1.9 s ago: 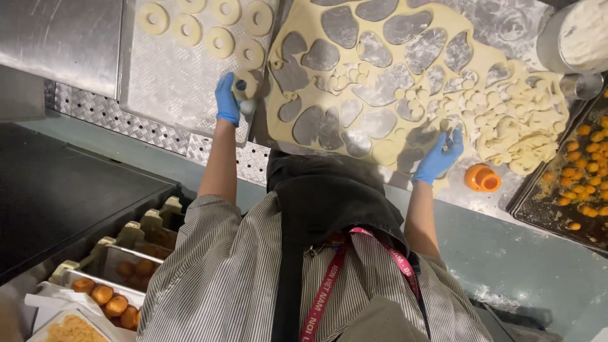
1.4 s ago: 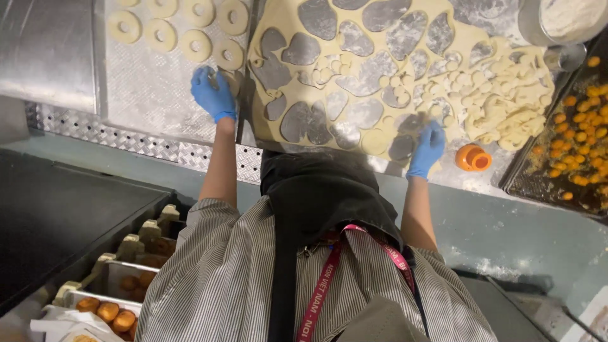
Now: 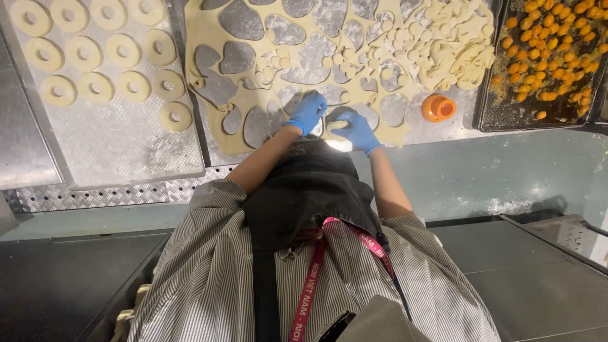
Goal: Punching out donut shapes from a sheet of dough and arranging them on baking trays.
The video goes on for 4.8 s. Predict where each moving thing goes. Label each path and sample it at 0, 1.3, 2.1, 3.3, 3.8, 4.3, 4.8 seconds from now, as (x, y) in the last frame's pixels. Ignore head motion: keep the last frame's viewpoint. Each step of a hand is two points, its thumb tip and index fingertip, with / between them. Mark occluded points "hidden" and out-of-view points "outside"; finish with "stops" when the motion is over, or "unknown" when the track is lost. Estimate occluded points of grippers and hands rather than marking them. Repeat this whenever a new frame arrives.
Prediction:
raw dough ring: (337, 130) (199, 102) (153, 142) stops
dough sheet with cut-out holes: (299, 68) (299, 68) (279, 54) (368, 45) (410, 33) (449, 31) (414, 65)
left hand: (323, 108)/(323, 106) (186, 97)/(199, 93) (205, 52)/(196, 45) (343, 120)/(344, 57) (351, 32)/(336, 4) (393, 21)/(398, 5) (251, 154)/(251, 145)
right hand: (333, 130)/(337, 120) (369, 75)/(389, 59) (246, 154)/(225, 148) (363, 117)/(383, 102) (389, 103)/(401, 85) (418, 90)/(415, 84) outside

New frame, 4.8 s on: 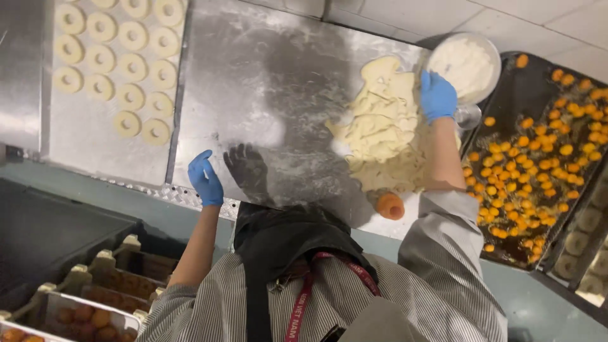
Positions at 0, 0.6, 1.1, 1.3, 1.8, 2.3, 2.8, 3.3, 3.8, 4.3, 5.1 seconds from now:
left hand: (206, 160)/(210, 153) (196, 143)/(198, 142) (204, 163)/(206, 161) (207, 160)/(209, 159) (216, 156)/(218, 156) (190, 174)/(194, 174) (162, 161)/(168, 159) (198, 141)/(208, 129) (215, 89)/(208, 91) (240, 100)/(236, 89) (319, 204)/(321, 197)
right hand: (424, 72)/(429, 73) (302, 122)/(302, 103) (263, 111)/(278, 91) (278, 148)/(303, 143) (335, 153)/(351, 141) (423, 86)/(426, 89) (302, 105)/(306, 102) (248, 114)/(258, 108) (312, 170)/(316, 167) outside/(332, 334) outside

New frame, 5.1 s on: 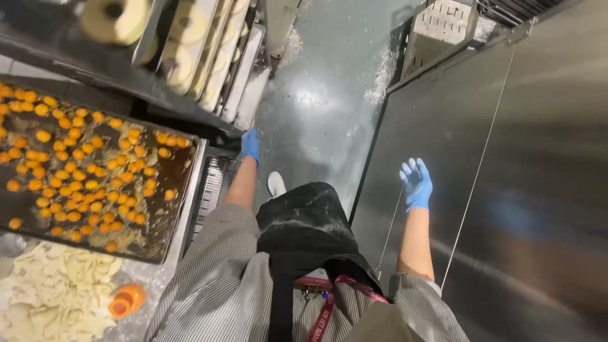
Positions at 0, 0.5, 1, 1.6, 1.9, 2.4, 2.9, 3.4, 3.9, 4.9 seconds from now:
large lump of dough: hidden hidden hidden (177, 6) (176, 4) (177, 28) (173, 22) (219, 42) (290, 33) (110, 187)
floured metal baking tray: (253, 95) (230, 67) (227, 44) (229, 46) (229, 38) (247, 36) (243, 37) (251, 35) (264, 24) (271, 99)
left hand: (264, 128)/(259, 123) (216, 115)/(216, 98) (243, 100)/(238, 100) (250, 97)/(254, 108) (253, 96)/(256, 103) (269, 99)/(271, 102) (266, 101)/(268, 106) (271, 100)/(274, 108) (298, 87)/(299, 96) (288, 118)/(294, 117)
right hand: (423, 165)/(418, 158) (396, 122)/(391, 121) (326, 35)/(322, 34) outside outside (182, 57)/(183, 39) (179, 63)/(160, 2) (249, 40)/(241, 47) (256, 19)/(247, 27) (106, 163)/(117, 178)

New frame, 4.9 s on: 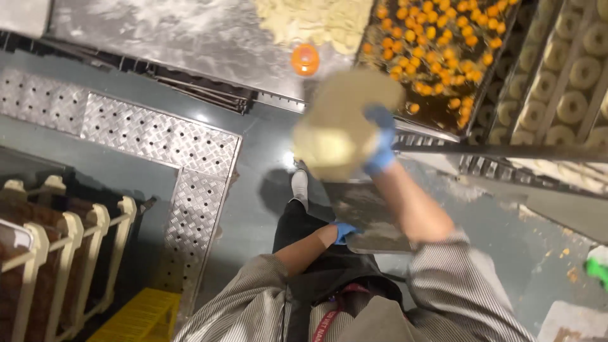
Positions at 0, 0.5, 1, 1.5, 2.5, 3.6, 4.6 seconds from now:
large lump of dough: (342, 123) outside stops
floured metal baking tray: (366, 204) (336, 187) (401, 230) (444, 280) (460, 194) (523, 167) (523, 167)
left hand: (350, 222)/(347, 223) (341, 215)/(339, 214) (325, 217)/(321, 221) (297, 150)/(294, 153) (255, 110)/(247, 114) (281, 118)/(273, 115) (317, 151)/(310, 153)
right hand: (356, 98)/(331, 97) (334, 14)/(347, 1) (365, 239)/(363, 237) (355, 256)/(357, 256) (371, 216)/(373, 216) (405, 188)/(402, 185) (437, 224)/(432, 224)

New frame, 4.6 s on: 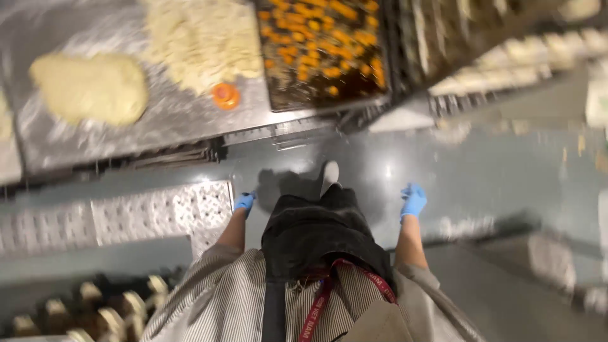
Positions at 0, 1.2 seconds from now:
orange donut cutter: (225, 96) (241, 79)
left hand: (256, 188)/(253, 192) (141, 118)/(113, 111)
right hand: (410, 184)/(407, 185) (197, 86)/(194, 67)

